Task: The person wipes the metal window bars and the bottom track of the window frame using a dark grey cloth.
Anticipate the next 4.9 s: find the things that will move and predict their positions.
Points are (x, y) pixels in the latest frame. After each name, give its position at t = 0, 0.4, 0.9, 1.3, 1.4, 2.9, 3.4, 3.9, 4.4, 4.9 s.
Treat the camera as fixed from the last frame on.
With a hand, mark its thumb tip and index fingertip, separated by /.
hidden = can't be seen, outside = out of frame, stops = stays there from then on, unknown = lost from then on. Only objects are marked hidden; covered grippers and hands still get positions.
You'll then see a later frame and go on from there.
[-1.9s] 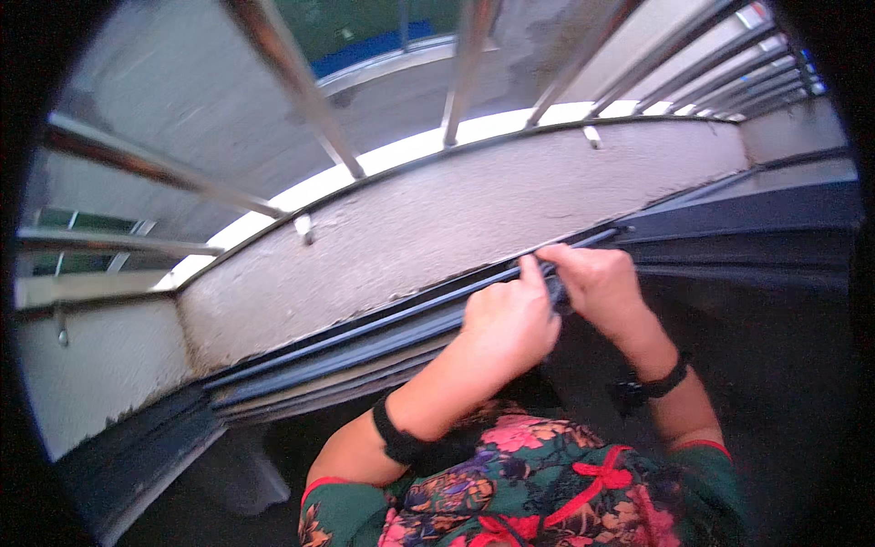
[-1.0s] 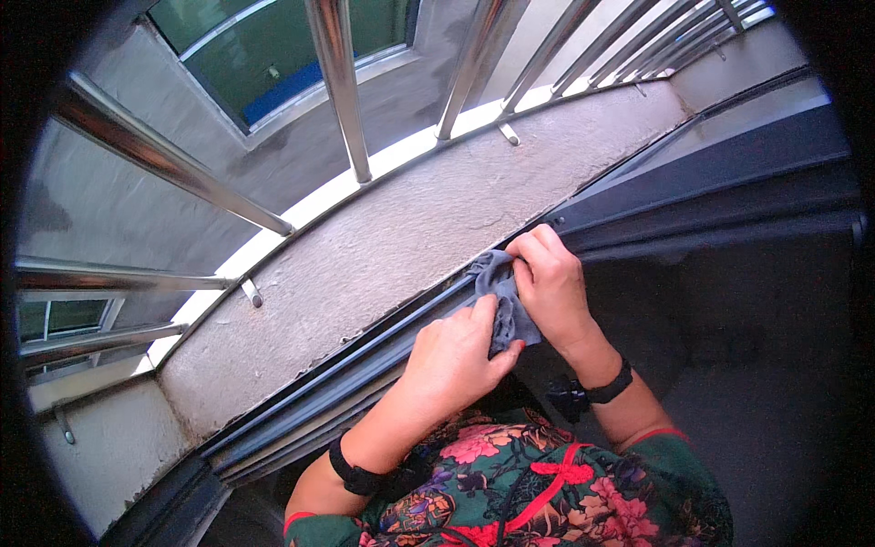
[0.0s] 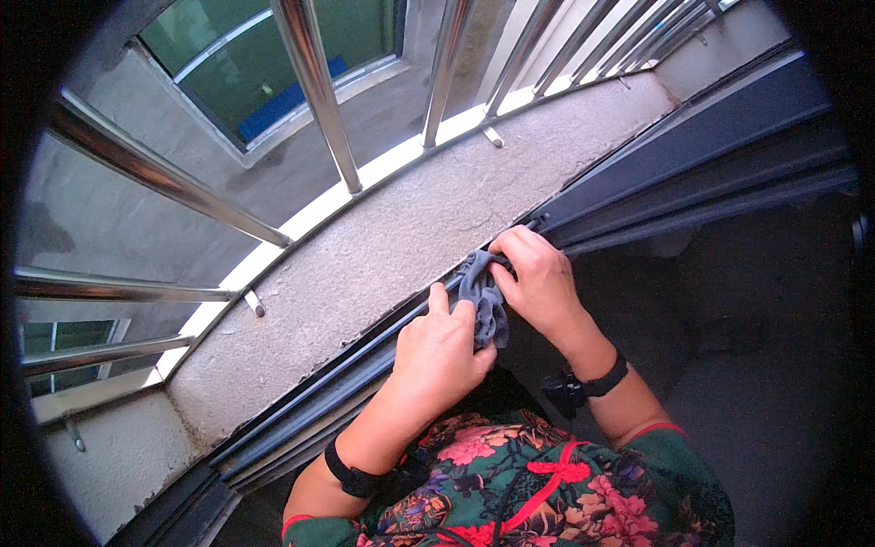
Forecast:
dark grey cloth: (483, 298) (475, 304) (474, 304) (468, 311) (467, 312) (345, 262) (253, 128) (241, 76) (224, 123) (236, 107)
left hand: (485, 342)/(459, 326) (482, 342)/(461, 321) (481, 346)/(463, 318) (471, 352)/(454, 323) (469, 353)/(453, 325) (384, 296)/(357, 239) (319, 133)/(288, 125) (254, 108)/(227, 119) (255, 104)/(229, 119) (281, 114)/(253, 95)
right hand: (499, 264)/(500, 252) (483, 272)/(483, 266) (486, 276)/(488, 270) (492, 291)/(489, 284) (490, 295)/(488, 290) (365, 252)/(364, 244) (257, 119)/(254, 109) (264, 61)/(266, 58) (244, 92)/(250, 86) (256, 131)/(266, 116)

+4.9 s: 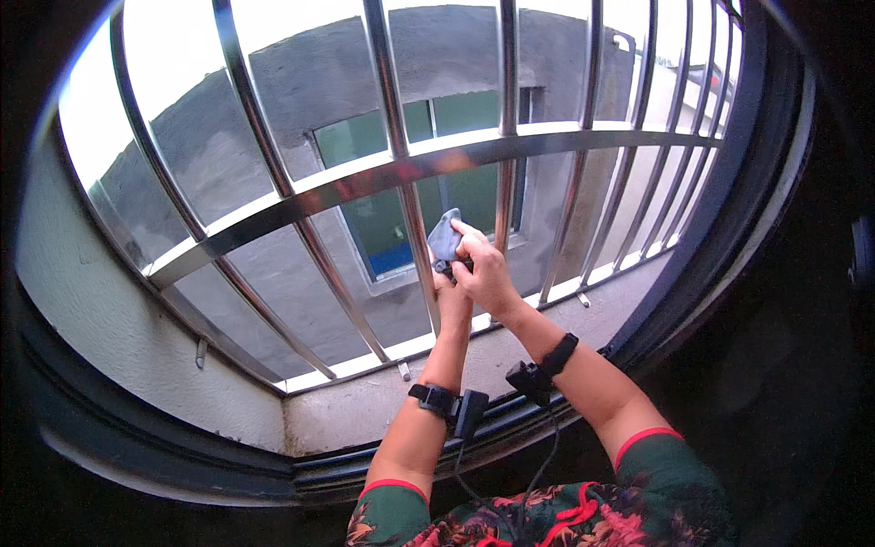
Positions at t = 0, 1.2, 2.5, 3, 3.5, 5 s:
dark grey cloth: (444, 243) (582, 434) (573, 387) (583, 385) stops
left hand: (466, 258)/(448, 240) (554, 455)/(574, 419) (560, 397)/(564, 378) (570, 397)/(576, 364) (572, 391)/(579, 359) (577, 388)/(586, 370)
right hand: (459, 262)/(468, 256) (611, 417)/(607, 404) (595, 368)/(593, 360) (602, 379)/(604, 370) stops

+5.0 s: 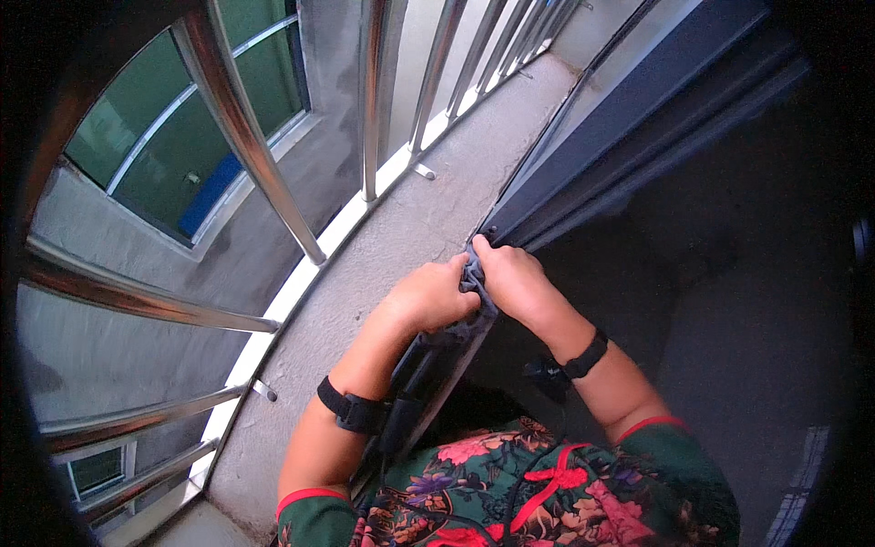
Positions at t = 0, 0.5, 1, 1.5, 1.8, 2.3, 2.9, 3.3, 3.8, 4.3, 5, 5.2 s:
dark grey cloth: (474, 278) (470, 277) (472, 270) (465, 268) (475, 254) (461, 264) (433, 324) (441, 324) (461, 295) (474, 284) stops
left hand: (471, 300)/(465, 263) (464, 299)/(461, 262) (463, 283)/(463, 264) (461, 296)/(457, 273) (467, 270)/(457, 237) (454, 279)/(439, 270) (430, 338)/(421, 322) (435, 347)/(432, 317) (457, 328)/(454, 289) (466, 311)/(466, 269) (458, 309)/(457, 274) (461, 314)/(459, 278)
right hand: (486, 262)/(487, 253) (488, 268)/(485, 255) (485, 258)/(479, 251) (475, 259)/(476, 252) (479, 251)/(477, 253) (470, 254)/(470, 256) (449, 309)/(450, 304) (452, 301)/(455, 302) (476, 271)/(474, 266) (481, 268)/(483, 268) (472, 242)/(480, 247) (477, 243)/(484, 253)

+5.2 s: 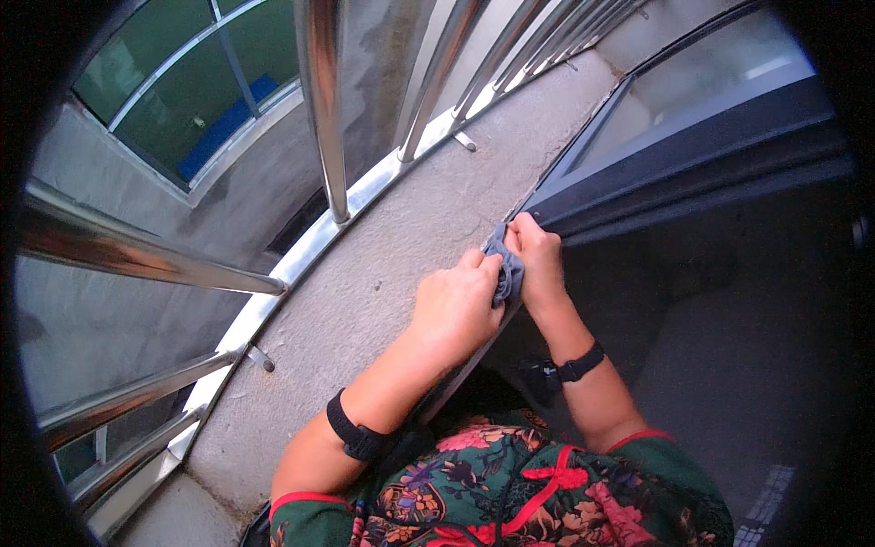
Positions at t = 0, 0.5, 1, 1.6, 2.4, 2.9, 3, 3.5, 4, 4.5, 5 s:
dark grey cloth: (505, 268) (506, 261) (505, 258) (504, 256) (493, 261) (496, 261) (492, 262) (503, 256) (499, 273) (494, 301) (446, 349)
left hand: (490, 300)/(492, 261) (494, 292)/(497, 260) (491, 290)/(496, 262) (486, 284)/(494, 256) (486, 279)/(497, 252) (484, 282)/(498, 256) (483, 278)/(499, 253) (488, 281)/(499, 255) (483, 318)/(479, 300) (483, 359)/(477, 337) (426, 404)/(425, 379)
right hand: (512, 227)/(518, 239) (510, 232)/(516, 235) (516, 227)/(521, 233) (530, 251)/(521, 233) (515, 258)/(509, 235) (522, 258)/(515, 233) (518, 257)/(512, 232) (516, 251)/(515, 242) (507, 237)/(505, 227) (498, 250)/(498, 246) (465, 290)/(469, 290)

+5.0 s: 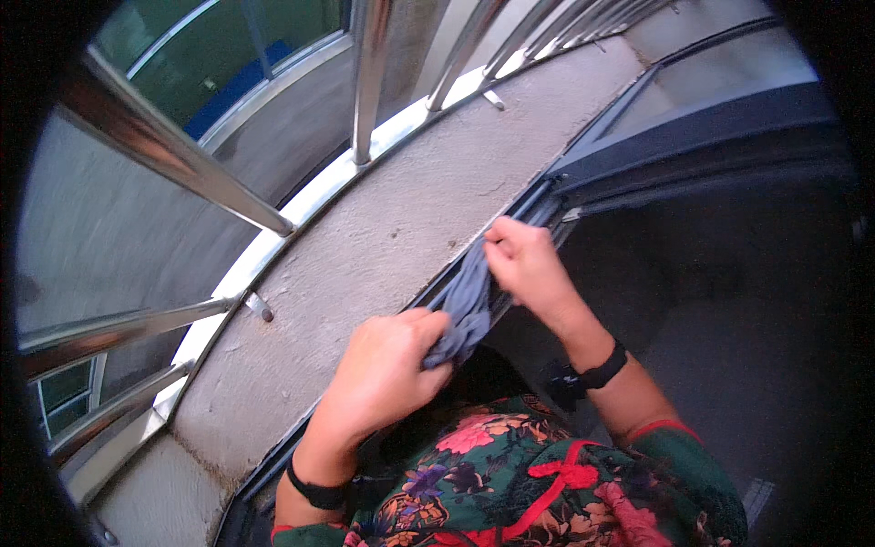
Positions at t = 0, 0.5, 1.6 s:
dark grey cloth: (463, 308) (438, 345) (384, 398)
left hand: (438, 366)/(440, 338) (422, 401)/(424, 378) (349, 452)/(347, 433)
right hand: (487, 248)/(490, 248) (457, 276)/(462, 276) (414, 316)/(424, 317)

